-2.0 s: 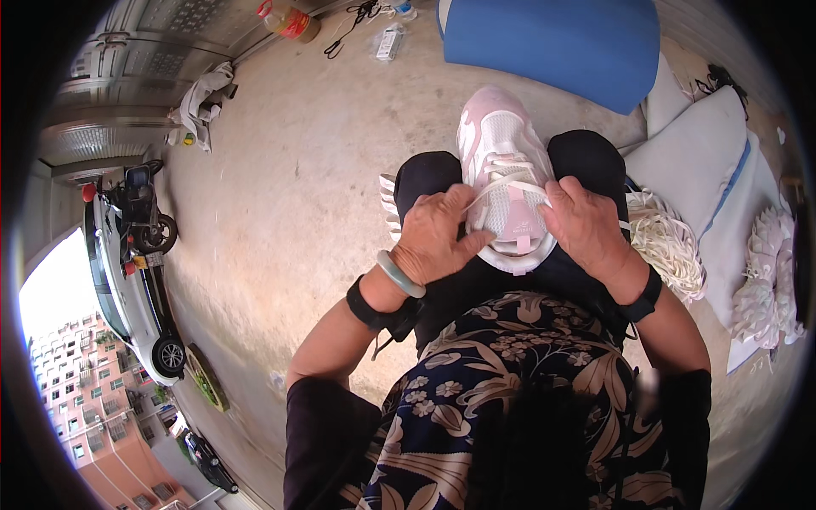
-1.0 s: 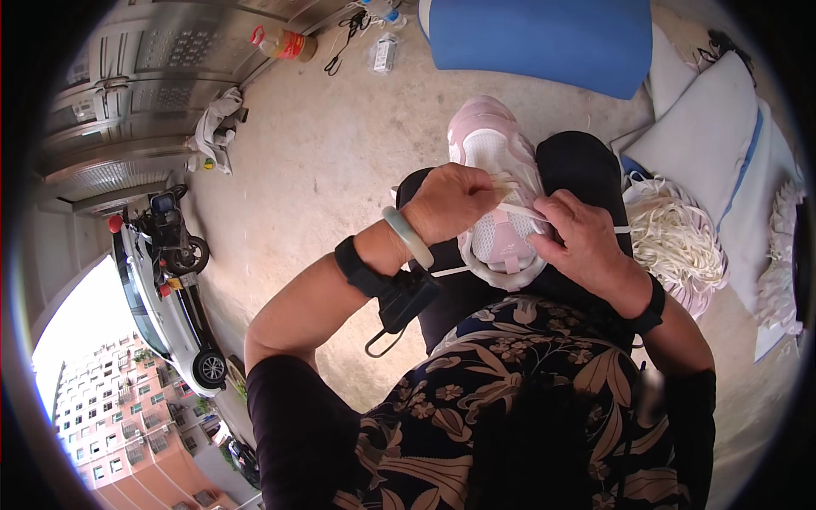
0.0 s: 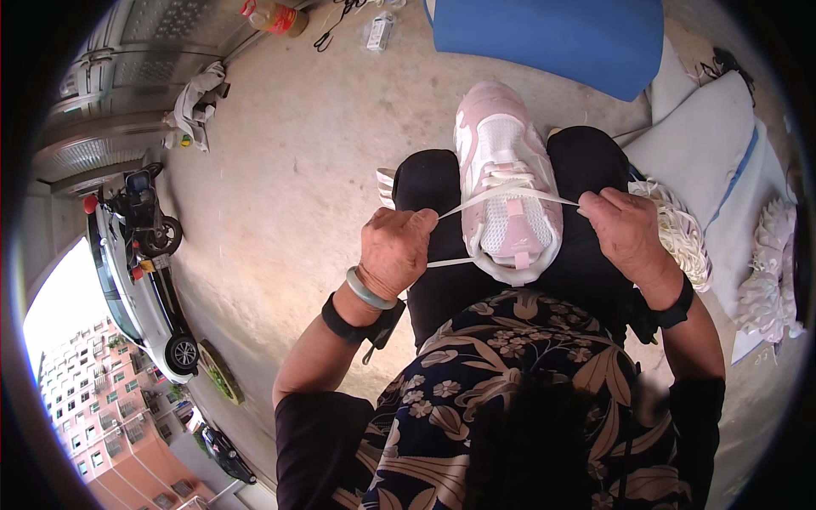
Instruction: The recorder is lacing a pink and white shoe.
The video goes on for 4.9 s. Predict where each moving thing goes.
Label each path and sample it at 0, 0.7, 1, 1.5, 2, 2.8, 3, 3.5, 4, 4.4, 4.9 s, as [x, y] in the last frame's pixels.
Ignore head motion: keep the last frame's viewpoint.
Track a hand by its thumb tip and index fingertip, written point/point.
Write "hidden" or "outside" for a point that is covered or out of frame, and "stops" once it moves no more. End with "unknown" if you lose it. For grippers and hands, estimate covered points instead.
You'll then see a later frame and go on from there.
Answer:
white shoelace: [506, 190] [510, 187] [497, 189] [516, 259] [501, 190] [508, 186] [518, 181] [511, 186] stops
left hand: [421, 227]/[430, 218] [448, 285]/[447, 281] [524, 356]/[517, 354] [477, 341]/[478, 335] [344, 254]/[344, 249] [246, 260]/[251, 262] [278, 239]/[286, 248] [472, 213]/[473, 222] [463, 174]/[476, 185] [440, 186]/[443, 187] [462, 173]/[460, 182]
right hand: [589, 211]/[590, 204] [579, 196]/[582, 190] [524, 194]/[520, 179] [503, 166]/[498, 158] [723, 209]/[722, 184] [756, 246]/[755, 236] [706, 242]/[700, 242] [560, 196]/[559, 206] [558, 179]/[556, 185] [551, 189]/[556, 189] [550, 194]/[563, 195]

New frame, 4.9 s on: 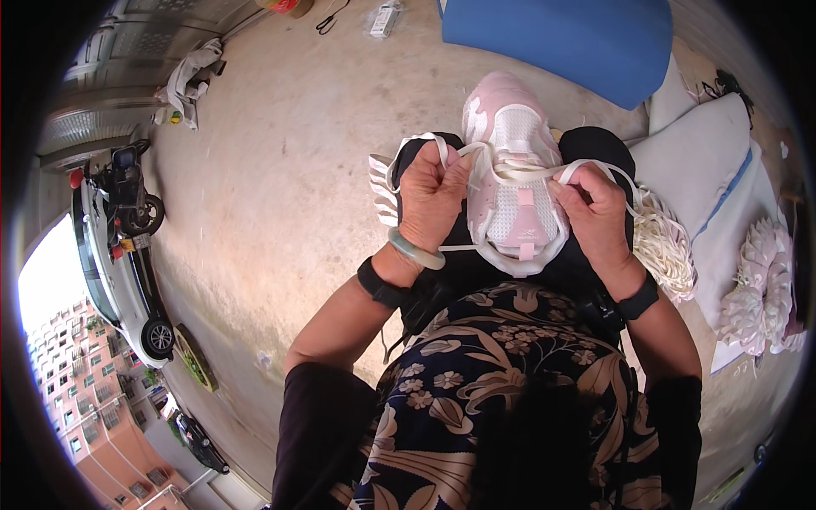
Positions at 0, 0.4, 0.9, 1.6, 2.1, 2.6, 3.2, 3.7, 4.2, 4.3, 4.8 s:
pink and white sneaker: [513, 173] [513, 172] [514, 172] [515, 172] [516, 172] [517, 173] [507, 178] [495, 178] [494, 185] [495, 184] [520, 180]
white shoelace: [518, 172] [518, 172] [519, 172] [521, 172] [521, 172] [526, 171] [512, 163] [480, 160] [509, 172] [518, 167] [514, 173]
left hand: [468, 157]/[465, 166] [475, 158]/[468, 160] [477, 160]/[469, 159] [480, 161]/[473, 153] [487, 163]/[477, 162] [502, 168]/[493, 158] [507, 220]/[483, 172] [480, 197]/[478, 173] [482, 205]/[484, 177] [483, 204]/[484, 176] [453, 152]/[441, 132]
right hand: [554, 186]/[567, 188] [555, 186]/[568, 188] [555, 186]/[566, 185] [554, 186]/[568, 187] [554, 185]/[569, 187] [556, 185]/[569, 184] [531, 203]/[530, 193] [496, 197]/[505, 189] [611, 251]/[610, 252] [656, 270]/[656, 270] [632, 242]/[629, 227]

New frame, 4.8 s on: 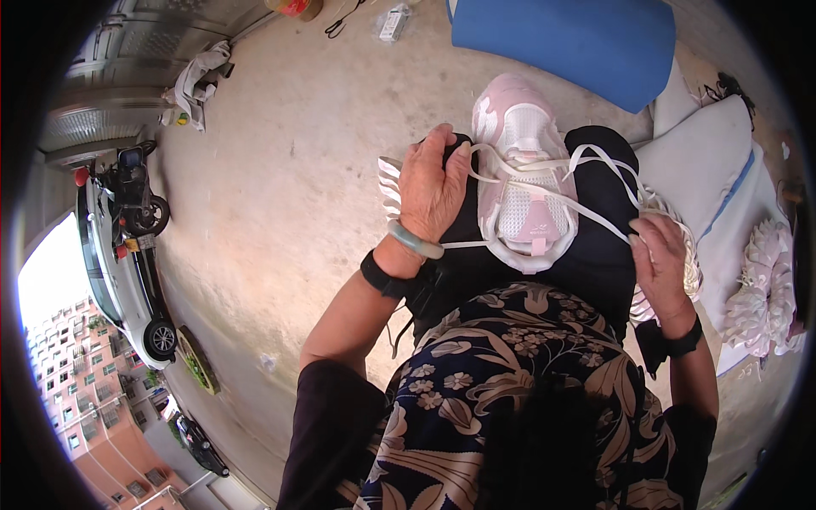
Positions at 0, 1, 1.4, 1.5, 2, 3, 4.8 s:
white shoelace: [525, 171] [526, 173] [526, 174] [529, 173] [606, 165] [546, 167] [542, 165]
left hand: [465, 149]/[454, 130] [483, 156]/[503, 146] [482, 157]/[485, 147] [496, 159]/[499, 150] [600, 265]/[602, 246] [544, 210]/[547, 211] [514, 199]/[524, 191]
right hand: [640, 239]/[637, 223] [630, 255]/[632, 258] [666, 267]/[668, 271] [673, 263]/[673, 263] [623, 262]/[622, 245] [563, 212]/[562, 205] [555, 203]/[557, 191]

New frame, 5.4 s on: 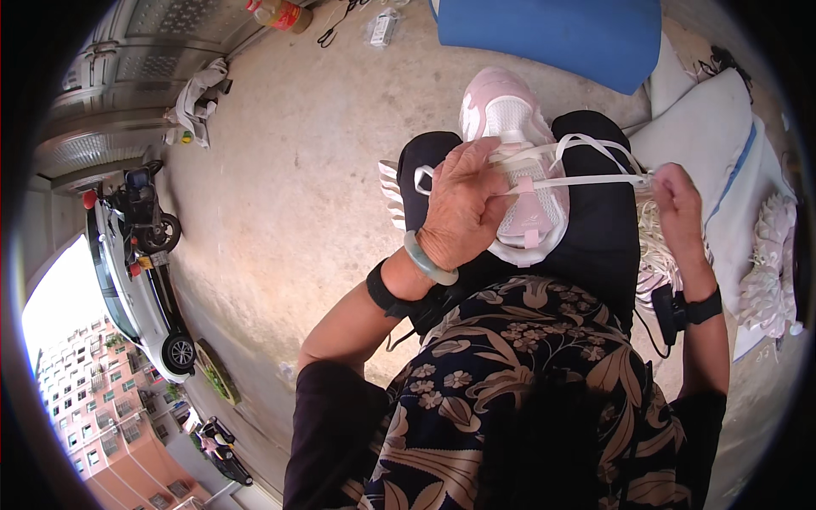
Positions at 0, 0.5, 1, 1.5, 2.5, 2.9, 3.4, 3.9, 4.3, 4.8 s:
pink and white sneaker: [514, 166] [525, 163] [531, 161] [518, 159] [515, 156] [520, 159] [533, 159] [511, 162] [505, 162] [506, 157]
white shoelace: [533, 172] [526, 170] [530, 168] [526, 167] [549, 136] [580, 149] [526, 170] stops
left hand: [499, 202]/[502, 190] [498, 223]/[487, 204] [508, 206]/[499, 196] [497, 195]/[500, 177] [531, 165]/[536, 149] [546, 177]/[547, 165] [381, 204]/[384, 205] [398, 194]/[397, 184] [486, 188]/[473, 188] [498, 194]/[492, 186]
right hand: [658, 183]/[660, 182] [560, 186]/[563, 175] [602, 206]/[602, 204] [677, 232]/[677, 222] [559, 168]/[550, 138] [565, 187]/[557, 161] [559, 199]/[573, 153] [562, 179]/[563, 155] [559, 181]/[566, 184] [548, 176]/[552, 157]

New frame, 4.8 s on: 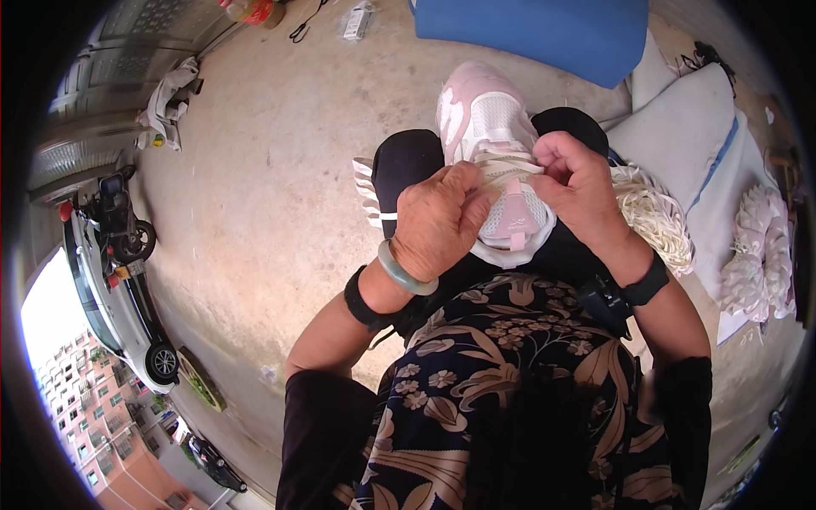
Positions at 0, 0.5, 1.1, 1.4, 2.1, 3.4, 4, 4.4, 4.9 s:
white shoelace: [507, 171] [509, 174] [512, 176] [513, 176] [511, 183] [536, 176] [537, 174] [570, 195] [539, 144]
left hand: [483, 197]/[477, 189] [494, 215]/[495, 194] [495, 199]/[481, 188] [493, 199]/[489, 187] [477, 241]/[470, 236] [495, 193]/[502, 181] [562, 213]/[564, 212] [575, 215]/[579, 209] [547, 107]/[546, 116]
right hand: [534, 177]/[539, 157] [540, 157]/[545, 156] [524, 160]/[530, 170] [527, 165]/[539, 174] [521, 153]/[517, 156] unknown

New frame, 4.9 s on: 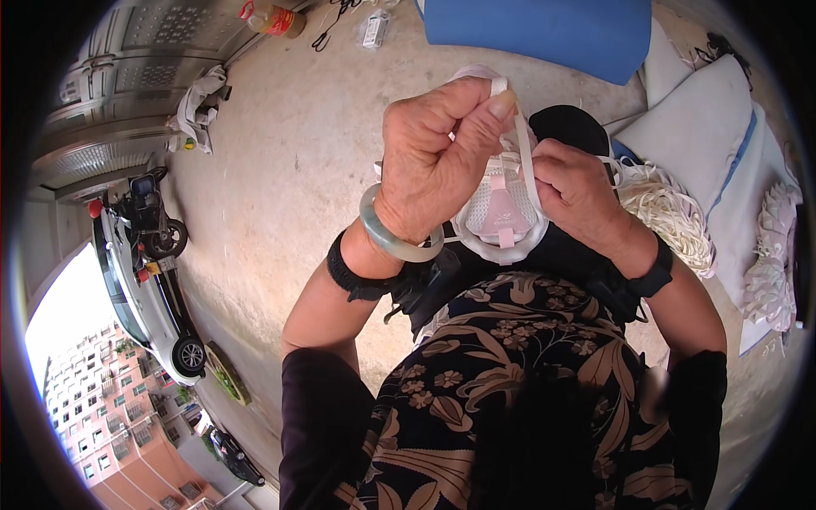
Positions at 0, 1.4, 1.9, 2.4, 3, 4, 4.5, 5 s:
white shoelace: [523, 140] [519, 169] [521, 173] [501, 181] [502, 178] [502, 180] [512, 180] [509, 177]
left hand: [510, 102]/[515, 112] [491, 200]/[491, 183] [475, 192]/[473, 190] [317, 209]/[310, 204] [396, 186]/[399, 176] [303, 227]/[304, 226] [351, 212]/[357, 226] [460, 188]/[465, 209]
right hand: [541, 177]/[531, 172] [521, 185]/[517, 180] [517, 195]/[514, 157] [653, 192]/[649, 156] [575, 194]/[565, 174] [681, 232]/[678, 224] [693, 217]/[689, 226] [595, 176]/[579, 190]

